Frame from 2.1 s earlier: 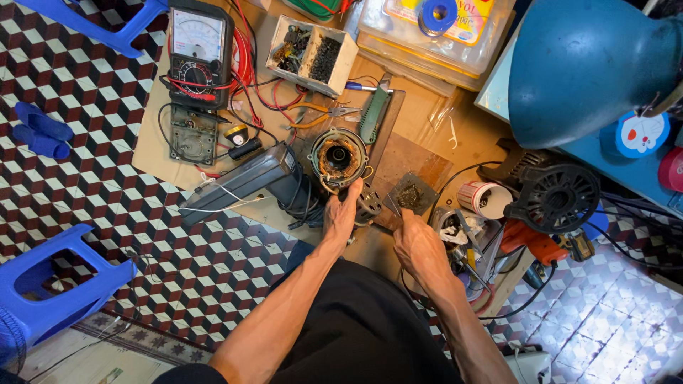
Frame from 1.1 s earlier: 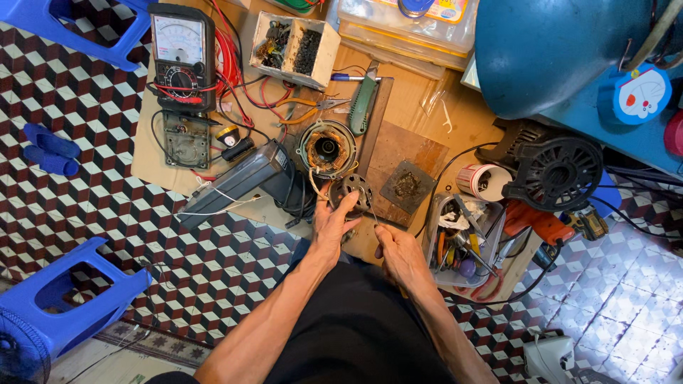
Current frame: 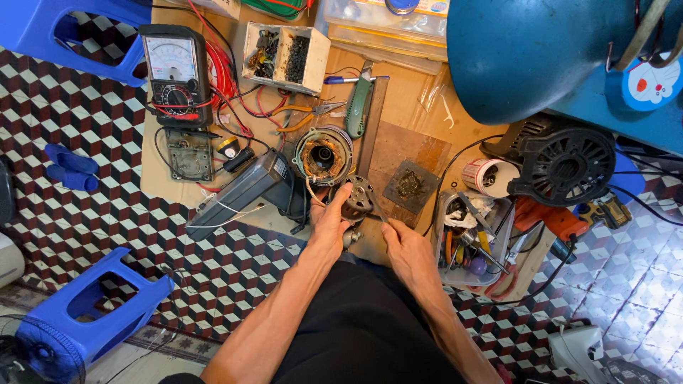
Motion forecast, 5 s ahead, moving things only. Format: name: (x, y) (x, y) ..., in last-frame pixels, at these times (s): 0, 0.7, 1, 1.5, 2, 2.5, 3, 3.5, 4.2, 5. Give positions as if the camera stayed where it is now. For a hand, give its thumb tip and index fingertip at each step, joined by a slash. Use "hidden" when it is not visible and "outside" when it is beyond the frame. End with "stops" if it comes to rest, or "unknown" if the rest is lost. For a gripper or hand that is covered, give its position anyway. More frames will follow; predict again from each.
left hand: (348, 188)/(334, 181) (337, 198)/(343, 187) (338, 202)/(342, 184) (341, 203)/(345, 185) (341, 200)/(345, 184) (337, 197)/(342, 183) (334, 193)/(343, 188) (338, 196)/(344, 187) (341, 198)/(339, 183) (342, 203)/(335, 185)
right hand: (387, 224)/(389, 223) (362, 205)/(363, 205) (359, 209)/(363, 203) (354, 202)/(363, 199) (357, 202)/(367, 198) (355, 207)/(365, 201) (354, 203)/(368, 202) (360, 208)/(363, 200) (361, 210)/(361, 201) (366, 210)/(363, 206)

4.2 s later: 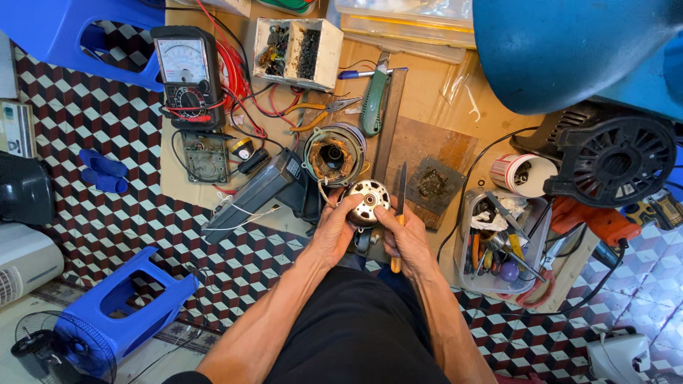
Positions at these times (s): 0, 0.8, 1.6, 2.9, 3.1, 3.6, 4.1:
knife with orange handle: (400, 214) (400, 216) (401, 215) (413, 244) (405, 241) (391, 231) (390, 226)
left hand: (357, 198)/(355, 181) (357, 203)/(351, 183) (372, 202)/(371, 193) (373, 200)/(372, 188) stops
right hand: (378, 210)/(379, 201) (383, 210)/(381, 205) (384, 205)/(386, 195) (416, 261)/(417, 239) (404, 256)/(405, 234) (392, 250)/(392, 230) (394, 242)/(393, 224)

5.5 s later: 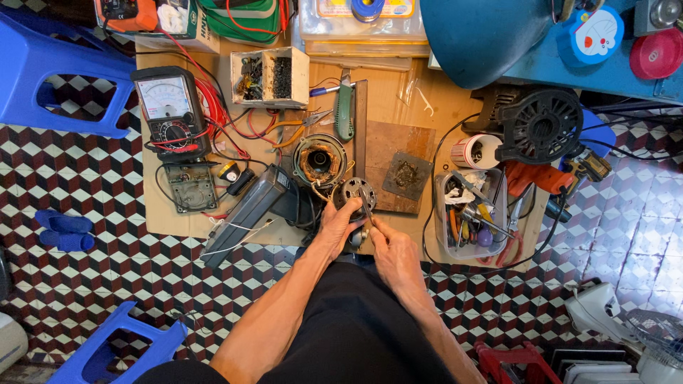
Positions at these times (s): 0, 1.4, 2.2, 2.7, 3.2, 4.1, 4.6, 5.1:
knife with orange handle: (370, 219) (377, 217) (374, 216) (384, 217) (379, 218) (390, 210) (397, 184) (384, 212)
right hand: (374, 230)/(375, 218) (381, 228)/(379, 214) (377, 226)/(376, 215) (388, 223)/(388, 217) (385, 228)/(381, 220) (405, 221)/(403, 212) (419, 187)/(410, 181) (389, 228)/(390, 212)

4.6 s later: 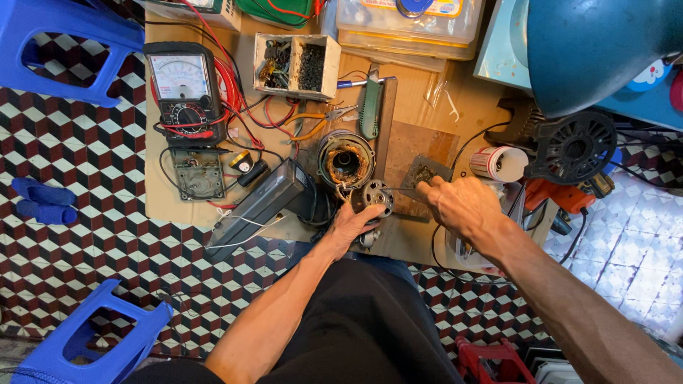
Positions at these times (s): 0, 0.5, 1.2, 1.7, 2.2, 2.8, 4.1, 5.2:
round perforated metal motor end cap: (375, 198) (373, 198) (365, 196) (364, 195) (367, 194) stops
knife with orange handle: (418, 191) (404, 220) (403, 204) (395, 199) (426, 204) (408, 194) (388, 168) (387, 164)
left hand: (379, 209)/(377, 195) (379, 204)/(377, 194) (368, 199)/(367, 192) (369, 200)/(367, 188) (371, 196)/(368, 183) (363, 191)/(372, 185) (369, 213)/(352, 201) (334, 225)/(321, 206)
right hand: (441, 197)/(431, 189) (408, 237)/(409, 220) (420, 216)/(409, 202) (416, 211)/(402, 199) (436, 214)/(431, 200) (396, 201)/(393, 203) (370, 191)/(374, 184) (376, 192)/(376, 182)

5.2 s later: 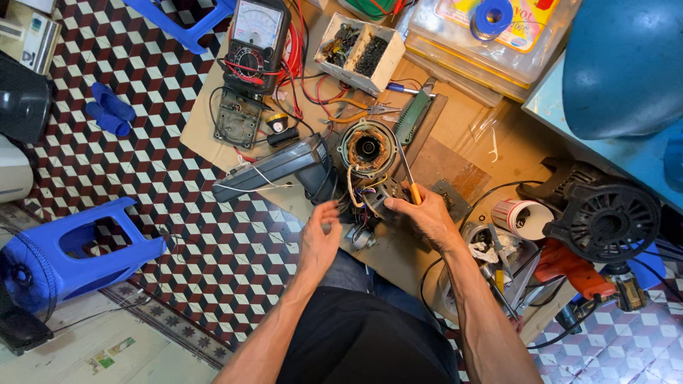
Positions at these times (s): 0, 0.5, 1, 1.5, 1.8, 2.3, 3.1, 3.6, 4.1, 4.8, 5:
round perforated metal motor end cap: (382, 199) (385, 208) (388, 215) (402, 213) (397, 216) (394, 210) (386, 206) stops
knife with orange handle: (411, 181) (410, 191) (444, 194) (432, 213) (432, 212) (424, 229) (408, 222) (412, 217) (408, 221) (403, 237) (407, 231)
left hand: (339, 221)/(334, 199) (379, 229)/(364, 198) (389, 225)/(386, 216) (424, 203)/(413, 208) (438, 190)/(416, 187) (360, 219)/(352, 210) (375, 196)/(379, 204) (371, 199)/(375, 203) (378, 200)/(378, 203) (382, 204)/(378, 200) (383, 205)/(383, 205)
right hand: (389, 202)/(394, 196) (398, 194)/(406, 218) (422, 205)/(423, 201) (400, 230)/(411, 205) (400, 223)/(407, 210) (406, 221)/(398, 226) (403, 215)/(391, 221) (400, 222)/(396, 220) (405, 229)/(392, 229) (409, 257)/(409, 246) (414, 245)/(412, 236)

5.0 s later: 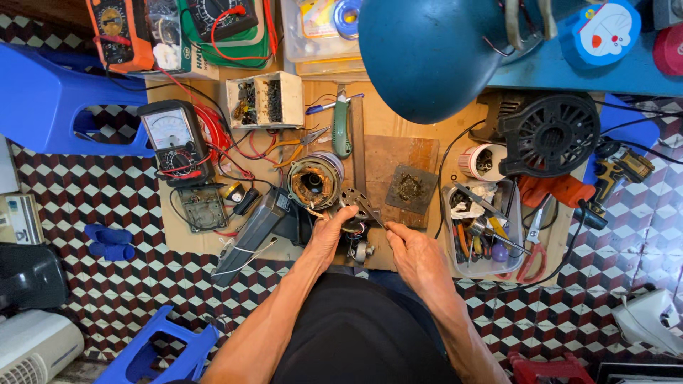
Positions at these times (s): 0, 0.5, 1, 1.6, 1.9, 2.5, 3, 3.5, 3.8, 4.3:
knife with orange handle: (381, 223) (380, 218) (371, 211) (373, 208) (369, 210) (371, 211) (389, 196) (392, 190) (393, 194) (378, 215)
right hand: (392, 233)/(389, 224) (391, 227)/(390, 220) (378, 221)/(378, 220) (382, 216)/(380, 214) (376, 225)/(375, 221) (383, 231)/(380, 214) (396, 195)/(392, 191) (407, 196)/(398, 187) (409, 204)/(401, 199) (388, 235)/(385, 216)

